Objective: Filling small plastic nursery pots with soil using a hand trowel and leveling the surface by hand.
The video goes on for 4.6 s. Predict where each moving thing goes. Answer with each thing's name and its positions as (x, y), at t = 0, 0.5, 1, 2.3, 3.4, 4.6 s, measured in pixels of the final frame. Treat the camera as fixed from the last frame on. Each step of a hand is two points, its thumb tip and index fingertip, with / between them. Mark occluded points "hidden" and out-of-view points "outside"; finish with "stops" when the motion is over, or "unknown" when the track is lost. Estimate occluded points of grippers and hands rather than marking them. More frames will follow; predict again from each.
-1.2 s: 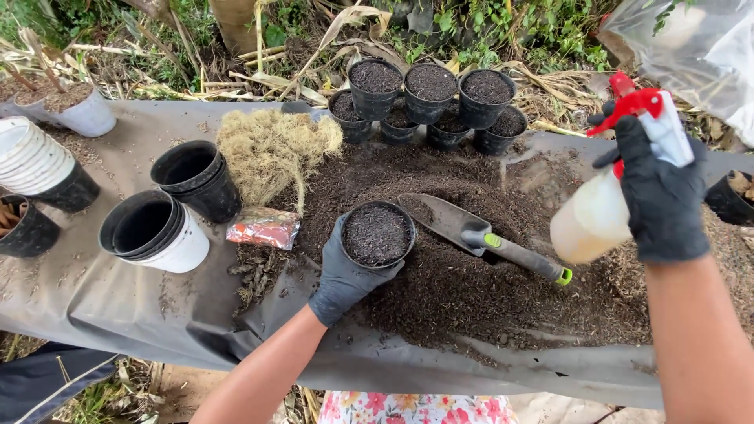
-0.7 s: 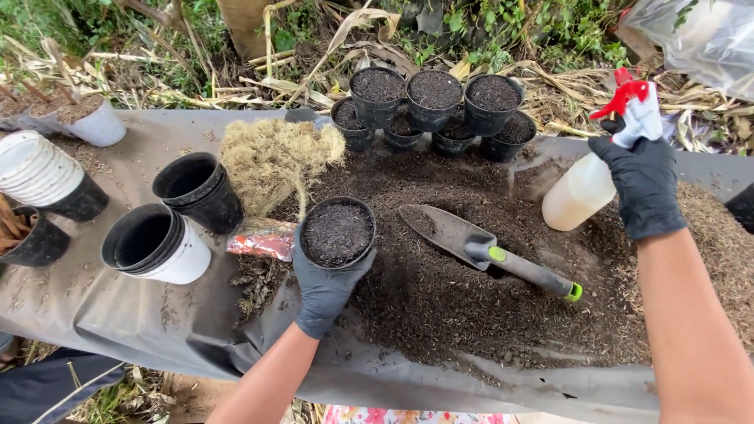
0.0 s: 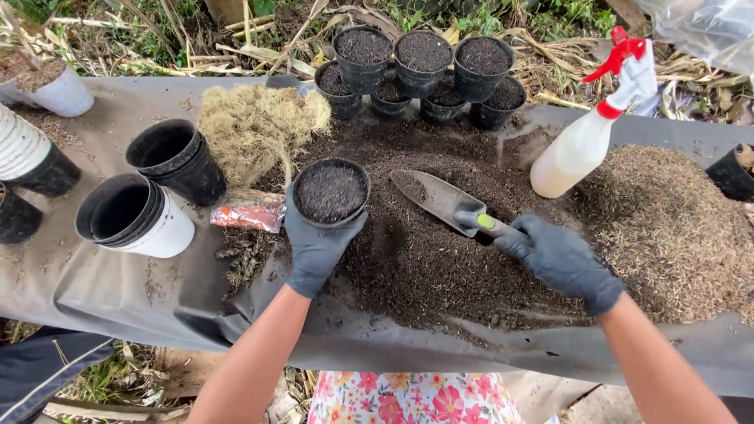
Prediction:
black nursery pot filled with soil: (330, 194) (328, 159) (314, 157) (308, 160) (314, 166) (313, 166)
metal hand trowel with grey and green handle: (474, 218) (504, 156) (493, 181) (444, 134) (502, 232) (448, 283)
left hand: (297, 191)/(316, 178) (282, 148)/(316, 143) (266, 154)/(297, 143) (297, 162)/(304, 133) (275, 160)/(303, 148) (277, 162)/(300, 149)
right hand: (498, 233)/(510, 241) (512, 184)/(544, 173) (506, 205)/(514, 190) (468, 158)/(459, 136) (531, 252)/(546, 240) (477, 308)/(473, 283)

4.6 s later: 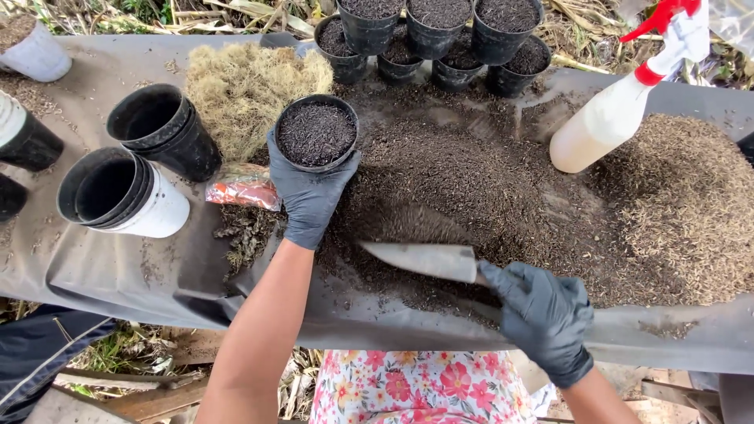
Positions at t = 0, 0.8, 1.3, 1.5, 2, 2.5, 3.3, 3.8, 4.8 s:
metal hand trowel with grey and green handle: (465, 265) (520, 260) (599, 206) (560, 214) (534, 146) (481, 146) (524, 216) (523, 215) (543, 206)
left hand: (276, 130)/(301, 115) (303, 139)/(297, 115) (278, 129)/(294, 114) (284, 129)/(292, 113) (268, 130)/(293, 114) (265, 134)/(295, 115) (274, 129)/(304, 113) (281, 130)/(309, 114) (284, 131)/(307, 114)
right hand: (493, 288)/(492, 264) (559, 267)/(550, 257) (604, 241)/(628, 218) (569, 242)/(586, 264) (546, 159)/(551, 163) (503, 170)/(514, 158) (540, 237)/(534, 216) (541, 237)/(536, 218) (556, 231)/(555, 213)

